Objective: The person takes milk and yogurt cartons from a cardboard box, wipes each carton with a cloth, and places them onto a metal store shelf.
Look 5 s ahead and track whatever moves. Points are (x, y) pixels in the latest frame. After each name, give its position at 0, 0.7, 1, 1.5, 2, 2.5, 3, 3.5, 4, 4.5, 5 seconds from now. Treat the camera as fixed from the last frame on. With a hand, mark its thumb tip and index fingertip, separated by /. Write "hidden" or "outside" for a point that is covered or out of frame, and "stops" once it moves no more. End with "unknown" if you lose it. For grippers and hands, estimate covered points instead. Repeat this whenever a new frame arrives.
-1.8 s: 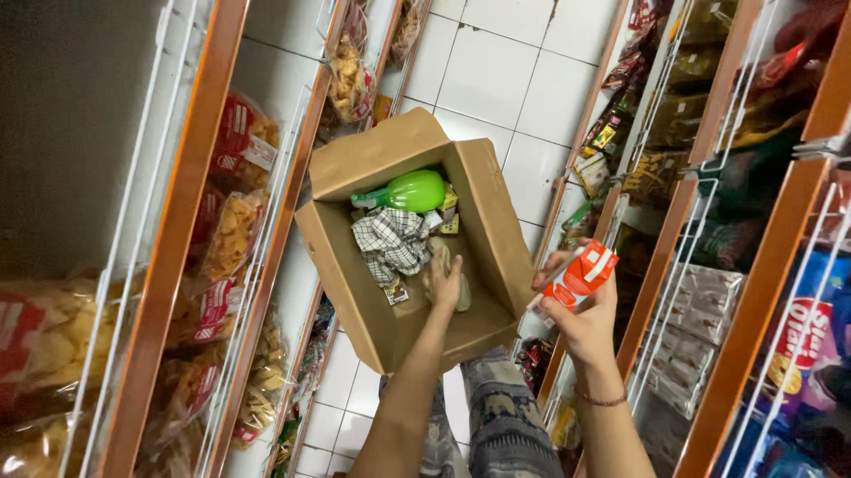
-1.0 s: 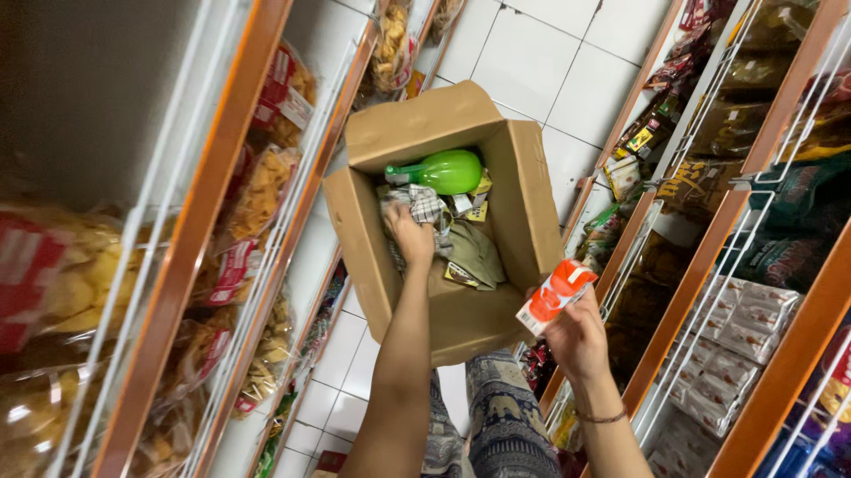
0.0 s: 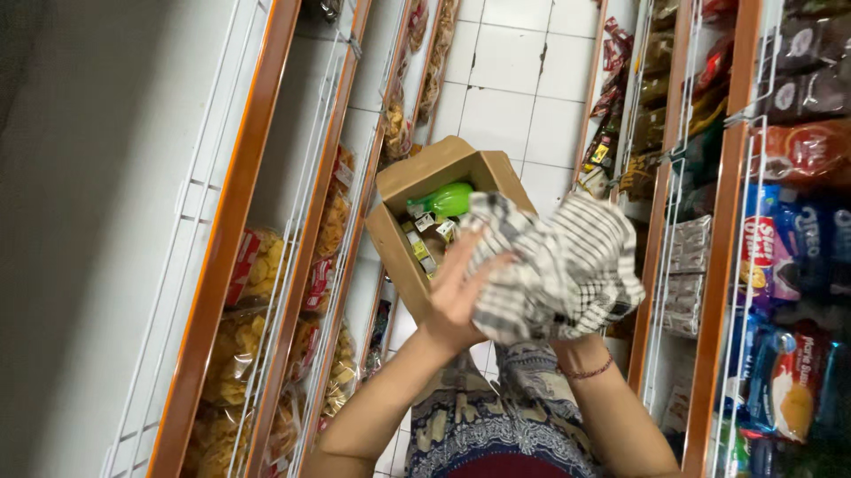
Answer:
orange yogurt drink carton: hidden hidden hidden hidden hidden (523, 205) (518, 188) (529, 194) (480, 180) (433, 116) (392, 85)
black and white checkered cloth: (552, 268) (548, 254) (533, 250) (509, 218) (498, 225) (467, 221) (438, 232) (418, 209) (424, 327) stops
left hand: (539, 308)/(515, 242) (548, 300)/(540, 261) (507, 272)/(489, 258) (485, 246)/(495, 236) (490, 268)/(469, 230) (473, 253)/(452, 233) (439, 254)/(412, 253) (447, 222)/(398, 219) (462, 217)/(449, 181) (428, 175)/(393, 132) (408, 170)/(345, 127)
right hand: (550, 256)/(527, 224) (537, 257)/(513, 222) (527, 263)/(507, 228) (549, 216)/(532, 197) (516, 222)/(516, 169) (525, 221)/(503, 204) (475, 200)/(535, 172) (509, 197)/(545, 159) (493, 200)/(490, 145) (445, 147)/(442, 56) (413, 123)/(390, 20)

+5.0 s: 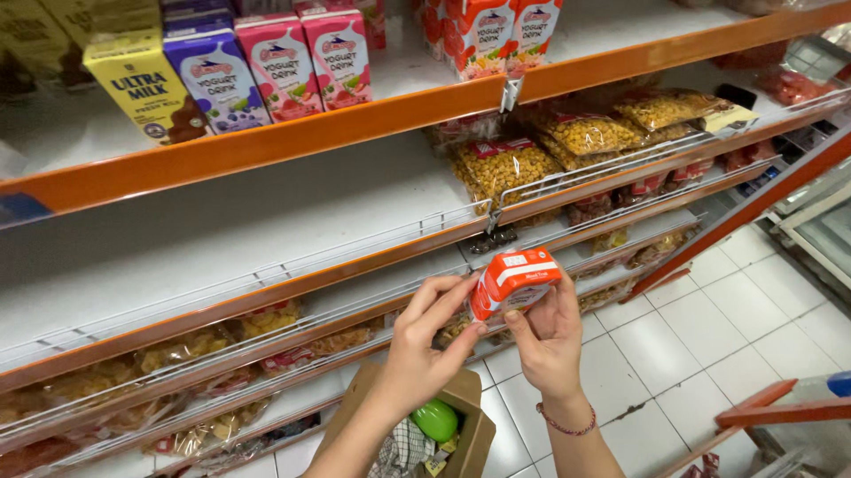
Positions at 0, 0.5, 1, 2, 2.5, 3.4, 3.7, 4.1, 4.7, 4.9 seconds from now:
orange yogurt drink carton: (513, 284) (439, 297) (475, 211) (477, 10) (479, 5) (470, 4) (472, 7) hidden hidden hidden
left hand: (482, 328)/(474, 280) (396, 342)/(390, 289) (436, 250)/(427, 203) (468, 45)/(446, 10) (466, 44)/outside (458, 34)/outside (465, 44)/outside (398, 253)/(393, 220) (277, 442)/(267, 421) (297, 441)/(299, 418)
right hand: (506, 310)/(540, 257) (434, 321)/(472, 269) (467, 232)/(487, 193) (487, 46)/(501, 9) (496, 43)/outside (509, 28)/outside (508, 38)/outside (462, 173)/(473, 151) (370, 358)/(365, 341) (382, 377)/(379, 361)

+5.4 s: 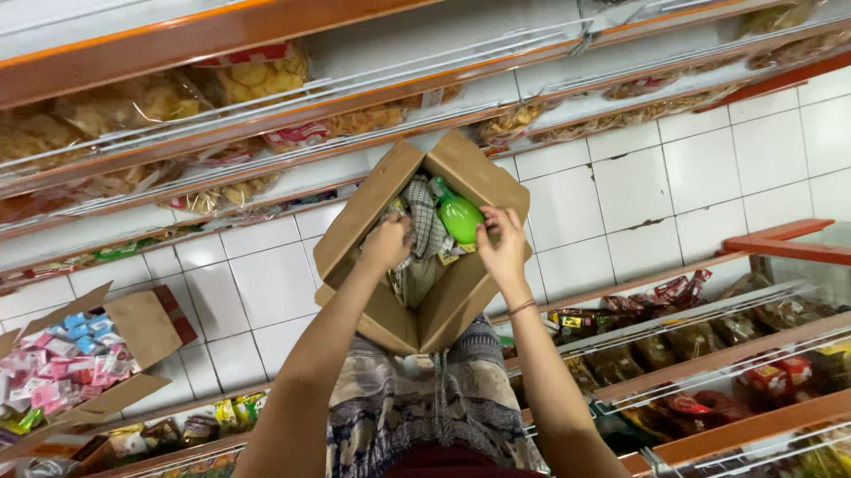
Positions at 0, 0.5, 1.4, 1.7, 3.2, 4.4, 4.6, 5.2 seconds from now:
left hand: (406, 237)/(411, 223) (431, 214)/(429, 207) (466, 226)/(451, 214) (439, 255)/(452, 228) unknown
right hand: (480, 225)/(481, 208) (466, 229)/(471, 213) (433, 242)/(455, 220) (441, 255)/(458, 238) unknown

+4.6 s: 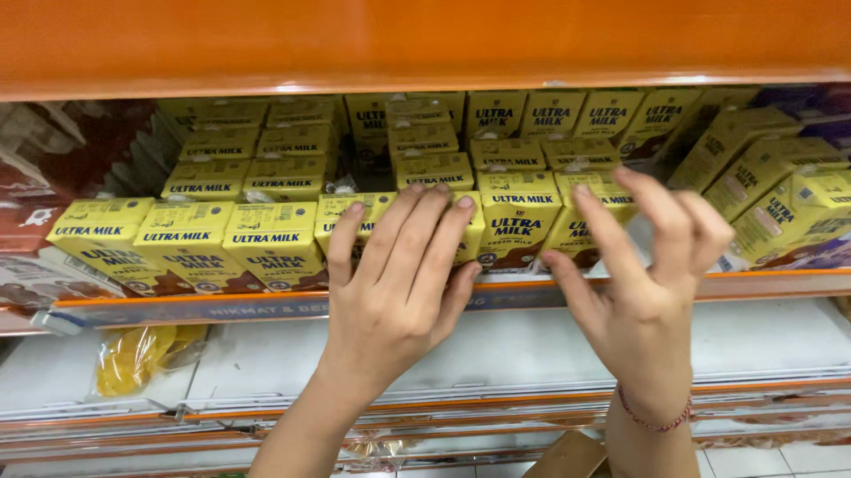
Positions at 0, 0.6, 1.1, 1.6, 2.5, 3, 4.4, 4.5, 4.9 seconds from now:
black and white checkered cloth: outside outside outside outside outside (585, 473) outside stops
yellow Ultra Milk carton: (589, 216) (610, 213) (582, 218) (594, 216) hidden hidden hidden hidden hidden
yellow Ultra Milk carton: (515, 219) (530, 229) (529, 242) (539, 224) hidden hidden hidden hidden hidden
orange yogurt drink carton: hidden hidden hidden hidden hidden hidden (575, 476) outside outside
left hand: (465, 254)/(459, 198) (482, 257)/(472, 206) (515, 265)/(526, 236) (516, 240)/(518, 194) outside outside/(603, 476) outside/(562, 477) outside outside
right hand: (544, 257)/(582, 198) (548, 234)/(555, 202) (580, 257)/(602, 200) (582, 249)/(613, 200) outside outside outside outside outside

